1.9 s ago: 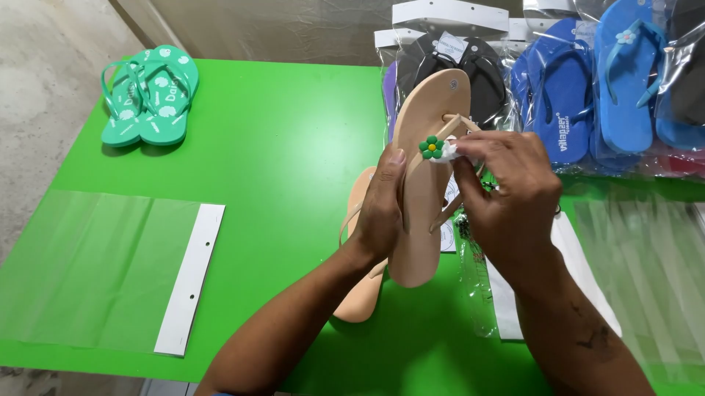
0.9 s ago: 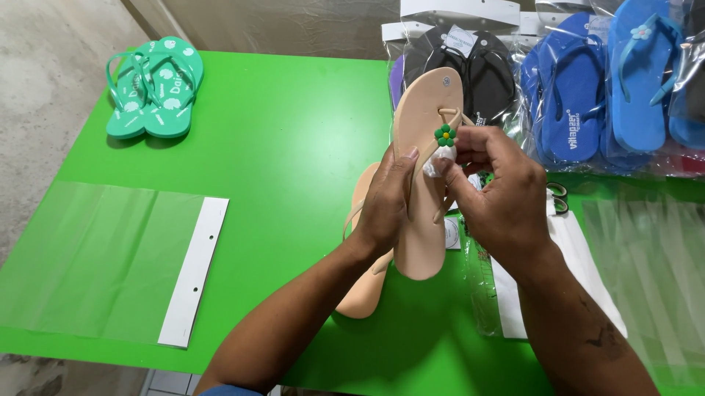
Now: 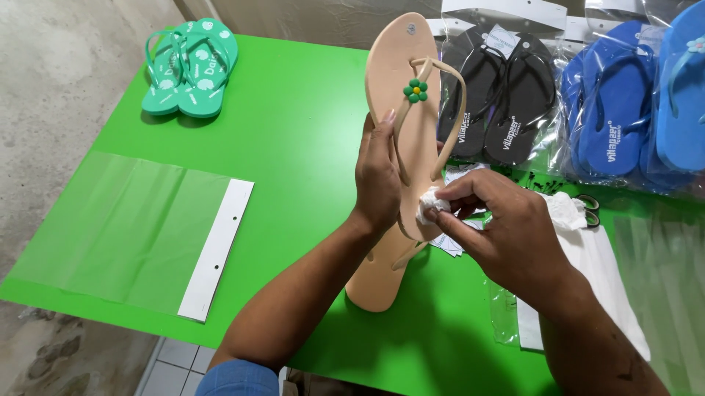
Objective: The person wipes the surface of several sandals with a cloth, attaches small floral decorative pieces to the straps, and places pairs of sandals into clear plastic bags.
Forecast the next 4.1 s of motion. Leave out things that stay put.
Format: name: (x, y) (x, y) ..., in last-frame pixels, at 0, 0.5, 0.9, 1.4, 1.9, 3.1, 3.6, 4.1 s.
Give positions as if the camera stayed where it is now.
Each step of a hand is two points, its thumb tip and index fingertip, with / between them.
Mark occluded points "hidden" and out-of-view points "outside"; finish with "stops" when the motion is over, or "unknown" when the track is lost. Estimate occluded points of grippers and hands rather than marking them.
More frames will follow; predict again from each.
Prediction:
peach sandal with green flower: (410, 130) (421, 146) (407, 136) (458, 190) (459, 214) (478, 226) (454, 200) (441, 198)
small crumpled white wiping cloth: (433, 204) (442, 199) (439, 230) (442, 227) (483, 157) (519, 143) (544, 149) (472, 180)
left hand: (388, 117)/(414, 117) (397, 129)/(462, 145) (385, 122)/(441, 129) (443, 179)/(476, 202) (473, 254)/(468, 220) (481, 269)/(482, 231) (477, 243)/(468, 213) (473, 230)/(463, 223)
right hand: (430, 214)/(442, 202) (438, 209)/(446, 190) (437, 244)/(438, 227) (444, 231)/(448, 223) (483, 165)/(493, 155) (511, 150)/(530, 138) (537, 154)/(557, 145) (467, 195)/(474, 177)

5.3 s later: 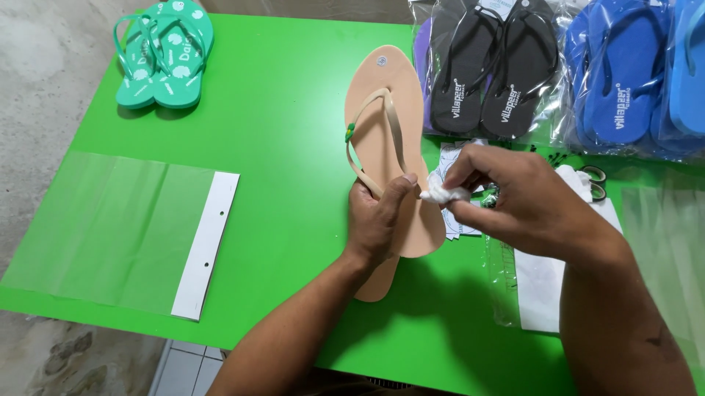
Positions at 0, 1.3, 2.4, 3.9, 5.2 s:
peach sandal with green flower: (392, 152) (322, 115) (333, 196) stops
small crumpled white wiping cloth: (445, 192) (467, 179) (438, 179) stops
left hand: (411, 175)/(412, 170) (304, 119)/(312, 133) (308, 211)/(236, 187) (541, 235)/(527, 187) (535, 232)/(522, 187)
right hand: (450, 206)/(450, 191) (472, 193)/(464, 169) (557, 126)/(554, 110) (530, 118)/(530, 134) (556, 92)/(554, 97)

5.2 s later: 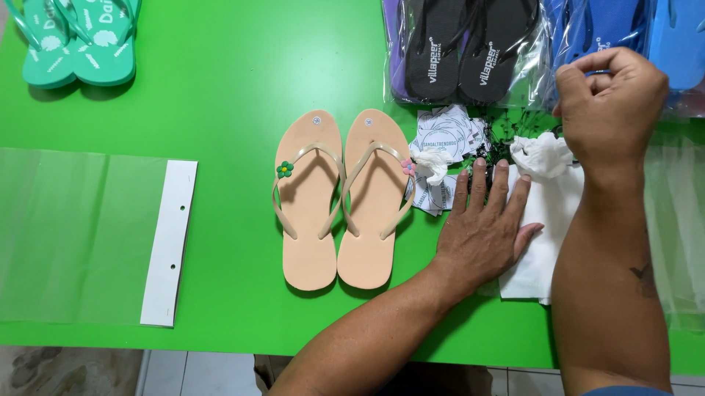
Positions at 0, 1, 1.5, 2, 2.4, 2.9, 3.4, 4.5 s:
thin black tag string: hidden (519, 153) (415, 197) (365, 210) (360, 212) (357, 217) (372, 203) (371, 205)
left hand: (541, 226)/(526, 177) (513, 203)/(513, 196) (447, 266)/(438, 242) (352, 216)/(347, 203) (354, 213)/(353, 208) (332, 206)/(335, 204) (370, 204)/(369, 202) (369, 205)/(369, 202)
right hand: (567, 66)/(565, 72) (527, 114)/(536, 120) (435, 205)/(419, 177) (380, 203)/(380, 204) (371, 214)/(365, 210) (375, 218)/(372, 217) (381, 207)/(382, 198) (376, 206)/(380, 204)

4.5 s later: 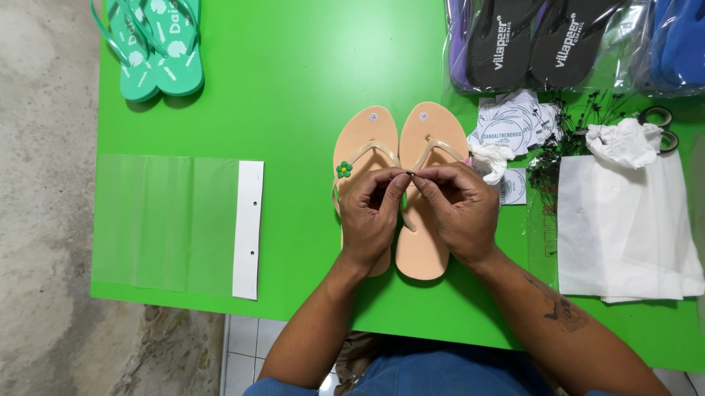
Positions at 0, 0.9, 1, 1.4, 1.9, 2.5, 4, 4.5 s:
clear plastic bag with white header: (177, 225) (177, 225) (177, 225) (177, 225) (177, 225) (177, 225) (151, 235) (210, 243)
left hand: (407, 174)/(408, 170) (411, 177)/(412, 172) (412, 178)/(413, 172) (409, 175)/(410, 171) (408, 175)/(409, 174) (407, 181)/(379, 155) (231, 224)/(222, 216) (350, 209)/(330, 194)
right hand: (415, 174)/(419, 172) (416, 176)/(419, 173) (416, 176)/(419, 174) (415, 175)/(416, 177) (414, 173)/(413, 179) (429, 178)/(428, 172) (454, 249)/(453, 242) (472, 235)/(471, 224)

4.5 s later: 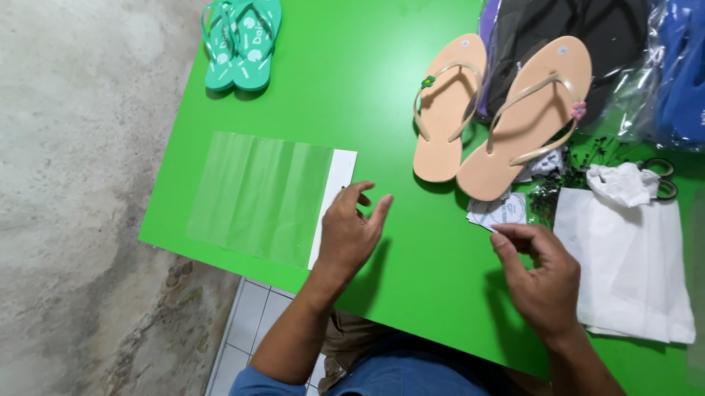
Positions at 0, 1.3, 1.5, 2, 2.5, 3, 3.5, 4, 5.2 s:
peach sandal with green flower: (447, 108) (456, 102) (470, 93) (457, 128) (470, 148) (500, 158) (484, 166) (481, 179) (490, 205)
peach sandal with pink flower: (529, 119) (540, 129) (544, 138) (557, 140) (562, 157) (495, 223) (481, 239) (473, 245) (484, 271)
left hand: (388, 201)/(373, 186) (445, 157)/(436, 157) (461, 164)/(449, 159) (474, 204)/(462, 192) (474, 237)/(460, 216) (416, 214)/(407, 192) (413, 206)/(412, 204) (398, 204)/(404, 210) (375, 204)/(337, 175)
right hand: (496, 239)/(497, 230) (572, 126)/(572, 131) (545, 124)/(593, 120) (575, 125)/(618, 129) (622, 147)/(659, 136) (581, 149)/(584, 155) (579, 165)/(573, 173) (572, 187)/(566, 191) (553, 216)/(562, 213)

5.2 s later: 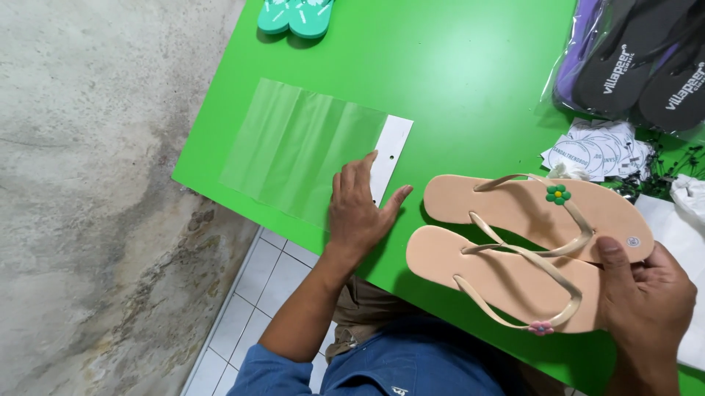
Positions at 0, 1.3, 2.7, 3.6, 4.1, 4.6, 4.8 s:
peach sandal with green flower: (536, 213) (500, 159) (453, 145) (430, 125) stops
peach sandal with pink flower: (512, 280) (476, 227) (434, 210) (419, 202) (417, 190) (412, 188) (418, 187)
clear plastic bag with white header: (314, 156) (316, 172) (384, 132) (375, 130) (379, 125) (378, 117) (384, 117)
left hand: (408, 190)/(372, 153) (383, 184)/(381, 167) (400, 214)/(399, 173) (399, 213)/(409, 173) (398, 216)/(405, 178) (388, 219)/(392, 176) (393, 217)/(395, 173)
right hand: (604, 237)/(613, 234) (557, 171)/(571, 170) (486, 191)/(476, 219) (464, 207)/(501, 182) (480, 192)/(478, 190) (450, 206)/(464, 194) (454, 204)/(470, 191)

